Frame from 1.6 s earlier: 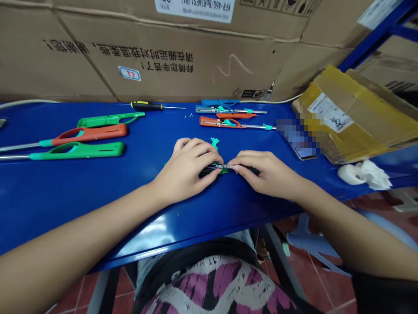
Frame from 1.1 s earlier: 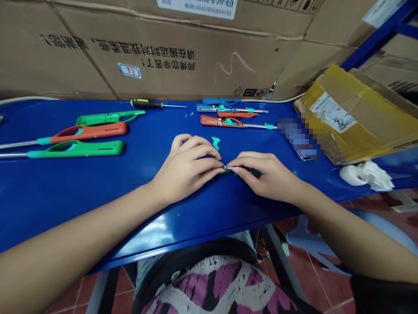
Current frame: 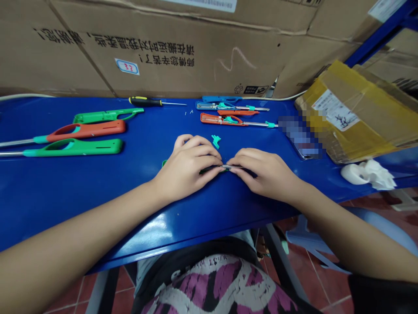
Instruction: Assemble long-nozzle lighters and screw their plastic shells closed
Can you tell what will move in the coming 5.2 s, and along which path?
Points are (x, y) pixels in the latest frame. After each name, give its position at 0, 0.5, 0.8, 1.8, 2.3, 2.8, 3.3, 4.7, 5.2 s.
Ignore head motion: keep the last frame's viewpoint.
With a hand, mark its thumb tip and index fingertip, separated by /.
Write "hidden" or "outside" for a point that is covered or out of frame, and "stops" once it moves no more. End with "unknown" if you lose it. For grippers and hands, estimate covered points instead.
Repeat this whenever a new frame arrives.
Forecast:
open green lighter with metal nozzle: (223, 168) (219, 171) (219, 171) (196, 164) (188, 168) (188, 168) (190, 168) stops
left hand: (222, 168)/(224, 167) (220, 172)/(223, 171) (220, 172)/(222, 172) (180, 172)/(185, 153) (181, 173)/(185, 164) (180, 173)/(185, 167) (180, 175)/(188, 169) (181, 173)/(189, 168) (183, 173)/(190, 167)
right hand: (233, 170)/(227, 168) (232, 172)/(224, 172) (229, 170)/(225, 173) (213, 156)/(205, 153) (190, 162)/(187, 163) (197, 163)/(190, 161) (201, 162)/(195, 162) (206, 163)/(196, 168) (203, 166)/(201, 168)

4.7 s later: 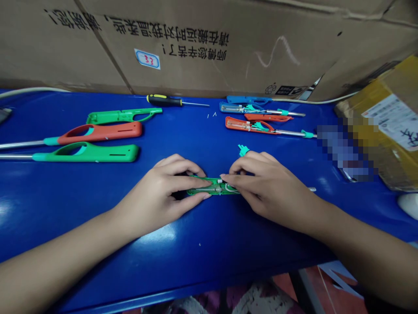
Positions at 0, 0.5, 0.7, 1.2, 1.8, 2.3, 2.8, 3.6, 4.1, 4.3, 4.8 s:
open green lighter with metal nozzle: (218, 188) (219, 187) (220, 187) (230, 186) (231, 182) (223, 178) (221, 177) (221, 176) (219, 177) stops
left hand: (207, 194)/(215, 188) (209, 194)/(217, 186) (209, 195)/(221, 180) (205, 194)/(228, 182) (202, 190)/(221, 179) (195, 185)/(216, 175) (197, 185)/(212, 172) (201, 190)/(222, 179) (206, 188)/(218, 181) (208, 184)/(214, 180) (210, 186)/(214, 184)
right hand: (237, 183)/(222, 185) (233, 186)/(227, 185) (236, 187)/(227, 184) (249, 170)/(239, 167) (267, 184)/(264, 185) (257, 178)/(258, 185) (254, 180)/(252, 179) (236, 178)/(234, 181) (233, 177)/(232, 180) (234, 178)/(232, 180) (234, 180)/(234, 184)

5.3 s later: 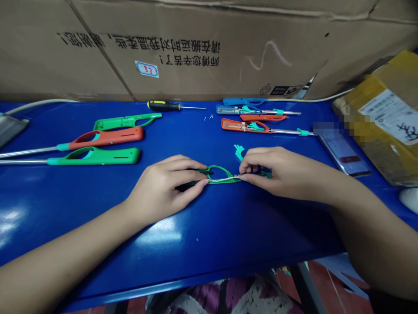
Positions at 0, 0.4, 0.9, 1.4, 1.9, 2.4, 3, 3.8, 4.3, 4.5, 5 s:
open green lighter with metal nozzle: (217, 178) (216, 178) (216, 178) (217, 178) (218, 178) (223, 178) (237, 175) stops
left hand: (205, 184)/(209, 180) (205, 182)/(209, 180) (204, 181)/(210, 180) (204, 181)/(210, 179) (206, 181)/(212, 180) (217, 183)/(221, 172) (231, 179)/(233, 178) stops

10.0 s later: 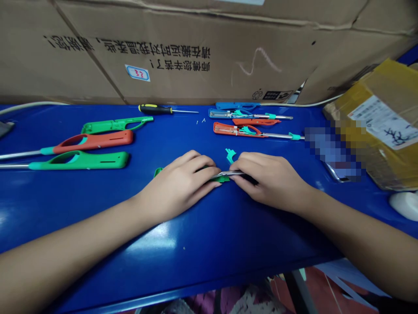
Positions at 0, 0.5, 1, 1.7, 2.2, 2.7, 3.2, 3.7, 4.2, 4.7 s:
open green lighter with metal nozzle: (222, 177) (225, 177) (221, 185) (221, 186) (220, 184) (223, 180) (224, 180) (225, 185) (224, 185) (217, 183)
left hand: (219, 184)/(221, 176) (218, 186)/(223, 176) (216, 181)/(218, 180) (217, 182)/(218, 183) (216, 192)/(221, 181) (218, 189)/(221, 178) (219, 188)/(220, 180) (221, 191)/(224, 185) (223, 190)/(226, 188) (224, 188)/(230, 182)
right hand: (234, 175)/(232, 175) (239, 177)/(230, 178) (237, 178)/(231, 182) (236, 182)/(232, 183) (235, 185)/(228, 182) (236, 181)/(228, 179) (230, 190)/(229, 179) (230, 189)/(233, 185) (230, 184)/(229, 189) (232, 182)/(227, 182)

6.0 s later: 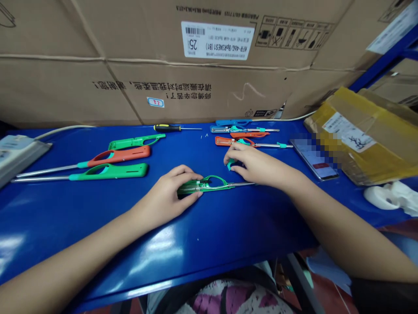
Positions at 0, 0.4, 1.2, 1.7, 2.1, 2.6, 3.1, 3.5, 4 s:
open green lighter with metal nozzle: (209, 185) (208, 190) (209, 190) (205, 193) (203, 193) (206, 196) (211, 193) stops
small teal plastic trigger: (231, 163) (229, 162) (223, 168) (220, 183) (218, 186) (218, 189) (217, 180) (216, 180) (217, 183)
left hand: (202, 191)/(206, 180) (206, 197)/(210, 181) (220, 184)/(222, 168) (215, 188)/(226, 176) (212, 190)/(223, 180) (212, 196)/(226, 184) (208, 190)/(216, 185) (211, 186)/(213, 185) (212, 188)/(214, 186)
right hand: (234, 166)/(225, 166) (228, 165)/(227, 161) (224, 163)/(225, 172) (220, 175)/(217, 181) (222, 179)/(211, 174) (222, 192)/(214, 179) (216, 179)/(218, 181) (220, 185)/(214, 179) (222, 189)/(213, 184)

